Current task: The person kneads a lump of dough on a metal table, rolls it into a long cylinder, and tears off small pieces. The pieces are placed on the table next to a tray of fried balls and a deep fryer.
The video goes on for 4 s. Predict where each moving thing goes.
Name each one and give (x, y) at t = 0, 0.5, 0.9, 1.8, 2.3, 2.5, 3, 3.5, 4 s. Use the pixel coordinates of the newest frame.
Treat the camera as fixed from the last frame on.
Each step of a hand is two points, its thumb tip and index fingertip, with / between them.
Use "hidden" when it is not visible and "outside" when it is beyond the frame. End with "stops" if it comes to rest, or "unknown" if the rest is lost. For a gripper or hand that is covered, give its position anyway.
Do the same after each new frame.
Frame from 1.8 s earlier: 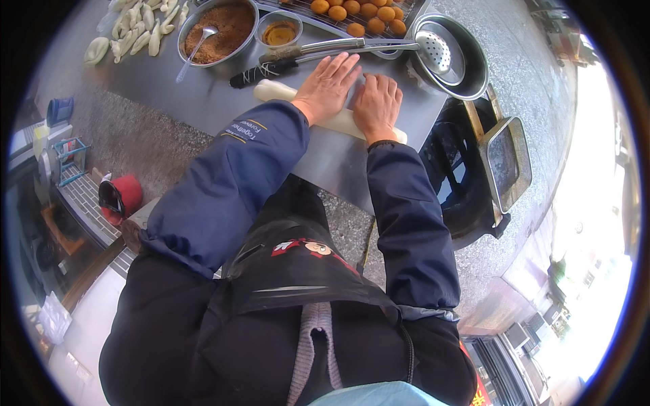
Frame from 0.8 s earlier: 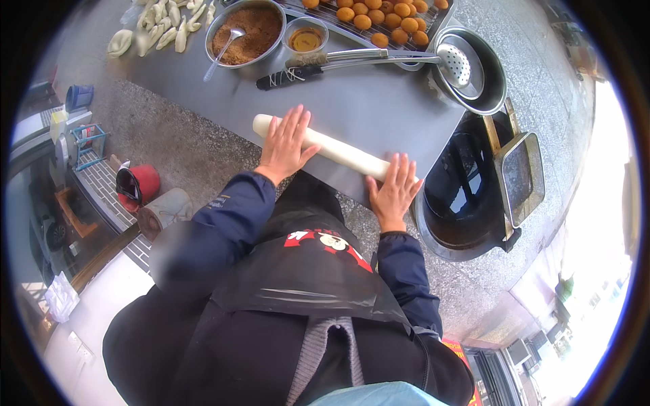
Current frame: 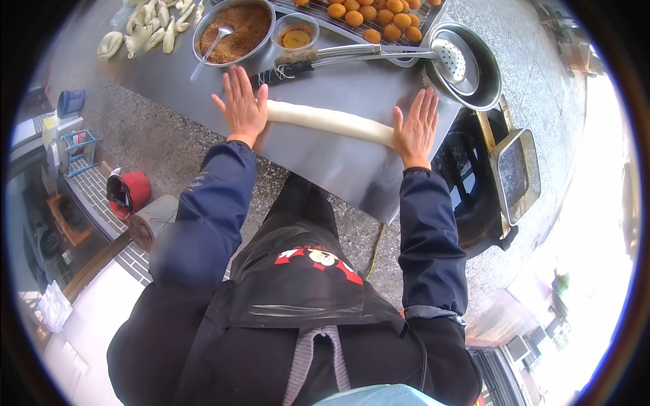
long white dough roll: (330, 121) (329, 132) (326, 166) (321, 145) (323, 127) (319, 155) (319, 148) (322, 145) (325, 147)
left hand: (264, 91)/(240, 71) (351, 111)/(353, 85) (332, 172)/(342, 147) (293, 143)/(287, 111) (281, 114)/(274, 83) (310, 163)/(309, 136) (321, 154)/(319, 125) (380, 188)/(406, 162) (391, 175)/(390, 166)
right hand: (390, 118)/(418, 98) (353, 123)/(368, 104) (338, 179)/(350, 156) (368, 160)/(393, 135) (384, 140)/(403, 118) (340, 177)/(354, 152) (349, 170)/(366, 141) (385, 186)/(400, 171) (391, 180)/(399, 170)

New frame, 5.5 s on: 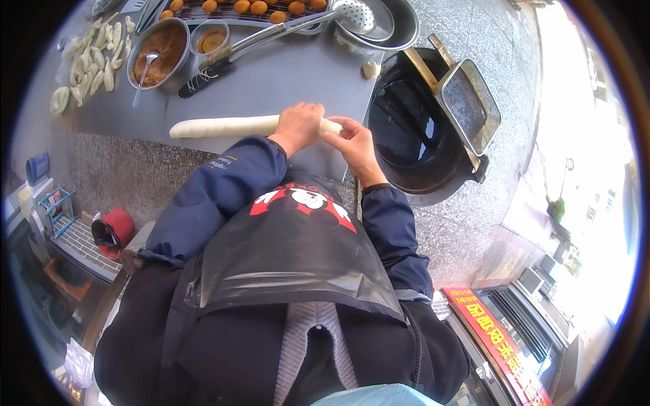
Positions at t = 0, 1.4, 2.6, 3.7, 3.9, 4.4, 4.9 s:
long white dough roll: (257, 126) (247, 125) (240, 126) (235, 124) stops
small dough piece: hidden hidden hidden hidden hidden (275, 91) (266, 72)
left hand: (318, 124)/(315, 115) (306, 132)/(307, 103) (297, 131)/(292, 115) (285, 125)/(281, 105) (286, 121)/(280, 111) (278, 130)/(270, 109) (279, 124)/(273, 114)
right hand: (323, 131)/(325, 118) (302, 130)/(303, 113) (290, 131)/(293, 113) (280, 123)/(282, 105) (282, 124)/(284, 109) (289, 104)/(292, 81) (271, 123)/(274, 108)

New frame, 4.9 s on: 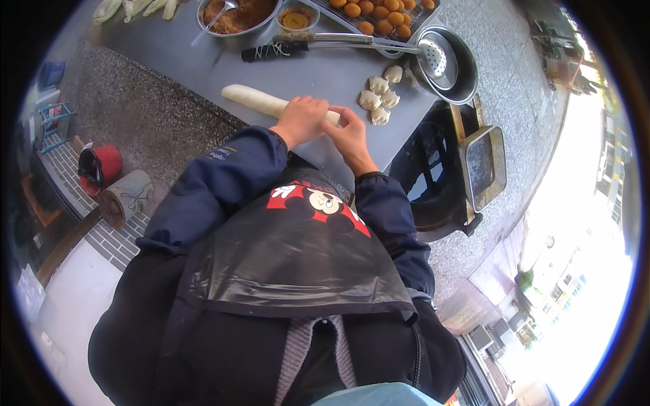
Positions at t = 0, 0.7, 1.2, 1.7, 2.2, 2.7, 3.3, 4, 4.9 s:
left hand: (323, 124)/(322, 113) (315, 121)/(315, 97) (315, 117)/(315, 105) (307, 121)/(307, 99) (307, 118)/(305, 106) (300, 115)/(299, 91) (302, 112)/(297, 100) (298, 116)/(299, 97) (301, 121)/(302, 97)
right hand: (321, 122)/(326, 108) (323, 107)/(325, 88) (317, 118)/(323, 105) (340, 96)/(350, 75) (305, 118)/(310, 104) (335, 86)/(337, 62) (299, 114)/(302, 99) (290, 114)/(296, 99) (304, 116)/(313, 98)

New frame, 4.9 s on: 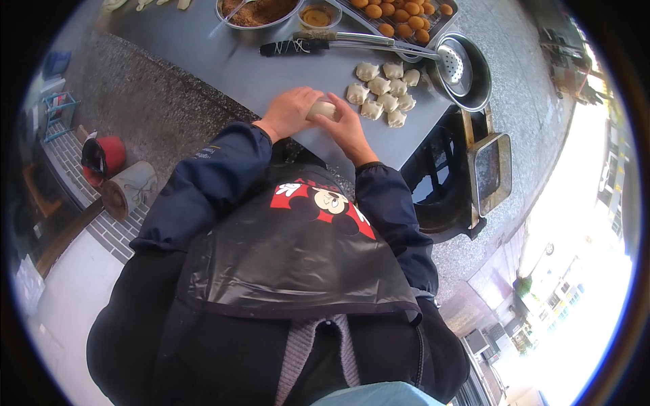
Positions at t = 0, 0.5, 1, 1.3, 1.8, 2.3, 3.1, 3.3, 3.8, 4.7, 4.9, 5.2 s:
long white dough roll: (311, 108) (316, 110) (309, 110) (320, 116) (305, 98) (328, 104) (334, 79) (345, 79) hidden hidden hidden hidden
small dough piece: (393, 70) (393, 70) (393, 70) (393, 70) (393, 70) (393, 70) (393, 70) (393, 70) (416, 89) (425, 100) (421, 99) (420, 96)
small dough piece: (405, 103) (405, 103) (405, 103) (405, 103) (405, 103) (405, 103) (405, 103) (406, 102) (422, 104) (434, 113) stops
small dough piece: (379, 85) (379, 85) (379, 85) (379, 85) (379, 85) (379, 85) (379, 85) (379, 85) (398, 97) hidden hidden hidden
small dough piece: (367, 71) (367, 71) (367, 71) (367, 71) (367, 71) (367, 71) (367, 71) (367, 71) (376, 70) (392, 69) (371, 50) hidden
small dough piece: hidden (331, 113) (356, 123) (370, 129) stops
small dough piece: hidden hidden hidden hidden (346, 99) (352, 104) (360, 111) stops
small dough piece: hidden hidden hidden hidden hidden hidden (339, 102) (348, 114) stops
left hand: (318, 119)/(320, 96) (318, 114)/(317, 106) (314, 122)/(316, 100) (322, 123)/(328, 105) (309, 107)/(305, 86) (330, 112)/(336, 91) (344, 91)/(345, 62) (359, 87)/(360, 63) (410, 96)/(416, 87) (411, 98)/(423, 95) (405, 96)/(419, 90) (415, 98)/(427, 94)
right hand: (321, 115)/(331, 96) (318, 120)/(323, 106) (326, 121)/(337, 99) (316, 123)/(323, 106) (333, 112)/(338, 93) (319, 110)/(328, 90) (394, 129)/(398, 122) (402, 96)/(413, 86) (410, 111)/(424, 107) (425, 116)/(433, 102) (421, 114)/(429, 97) (425, 118)/(436, 99)

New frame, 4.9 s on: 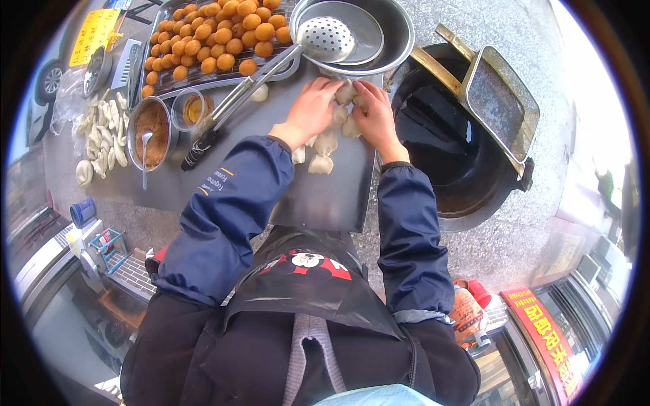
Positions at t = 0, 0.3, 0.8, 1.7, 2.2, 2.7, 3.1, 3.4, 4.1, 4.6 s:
small dough piece: (345, 93) (339, 93) (327, 93) stops
small dough piece: (317, 135) (317, 135) (317, 135) (317, 135) (317, 135) (317, 135) (341, 141) (360, 146) (363, 141) (363, 141)
small dough piece: (259, 92) hidden hidden (295, 106) (309, 106) (307, 104) (302, 111) stops
small dough piece: (281, 140) (281, 140) (281, 140) hidden hidden hidden hidden (311, 129) (284, 132) (284, 132)
small dough piece: (307, 140) (307, 140) (307, 140) (307, 140) (307, 140) (307, 140) (318, 137) (326, 134) (345, 128) (341, 128)
small dough piece: (321, 163) (321, 163) (321, 163) (321, 163) (321, 163) (321, 163) (319, 157) (357, 162) stops
small dough piece: (293, 158) (293, 158) (293, 158) (293, 158) (293, 158) (293, 158) (306, 154) (316, 152) (341, 147) (336, 147)
left hand: (331, 103)/(341, 84) (340, 98)/(351, 82) (270, 116)/(253, 97) (303, 113)/(296, 91) (320, 114)/(312, 99) (319, 111)/(307, 97) (300, 153)/(315, 128) (299, 149)/(324, 130) (342, 153)/(347, 120) (269, 173)/(275, 151)
right hand: (363, 106)/(356, 83) (372, 106)/(367, 77) (376, 107)/(384, 93) (352, 132)/(358, 117) (365, 133)/(368, 113) (373, 133)/(374, 104) (317, 165)/(323, 131) (353, 165)/(362, 132) (357, 164)/(374, 139) (285, 181)/(281, 160)

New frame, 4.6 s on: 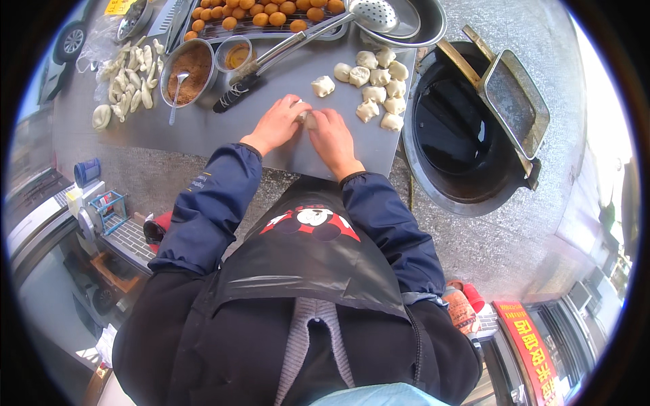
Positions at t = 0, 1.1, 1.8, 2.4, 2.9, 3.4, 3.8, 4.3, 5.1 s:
small dough piece: (310, 120) (382, 134) hidden hidden hidden hidden hidden hidden hidden
clear plastic bag with dough: hidden hidden hidden (106, 77) (106, 77) (118, 71) (109, 77) (99, 83) (84, 96)
left hand: (299, 126)/(309, 106) (354, 138)/(365, 123) (318, 153)/(316, 129) (202, 216)/(204, 213) (166, 217)/(169, 214) (124, 208)/(127, 205) (104, 93)/(114, 91) (96, 88)/(99, 87) (71, 99)/(76, 94)
right hand: (314, 134)/(315, 113) (374, 143)/(395, 118) (449, 123)/(471, 113) (375, 92)/(376, 78) (127, 105)/(125, 99) (128, 67)/(119, 55) (117, 82)/(122, 65) (110, 64)/(108, 72) (100, 90)/(100, 81)

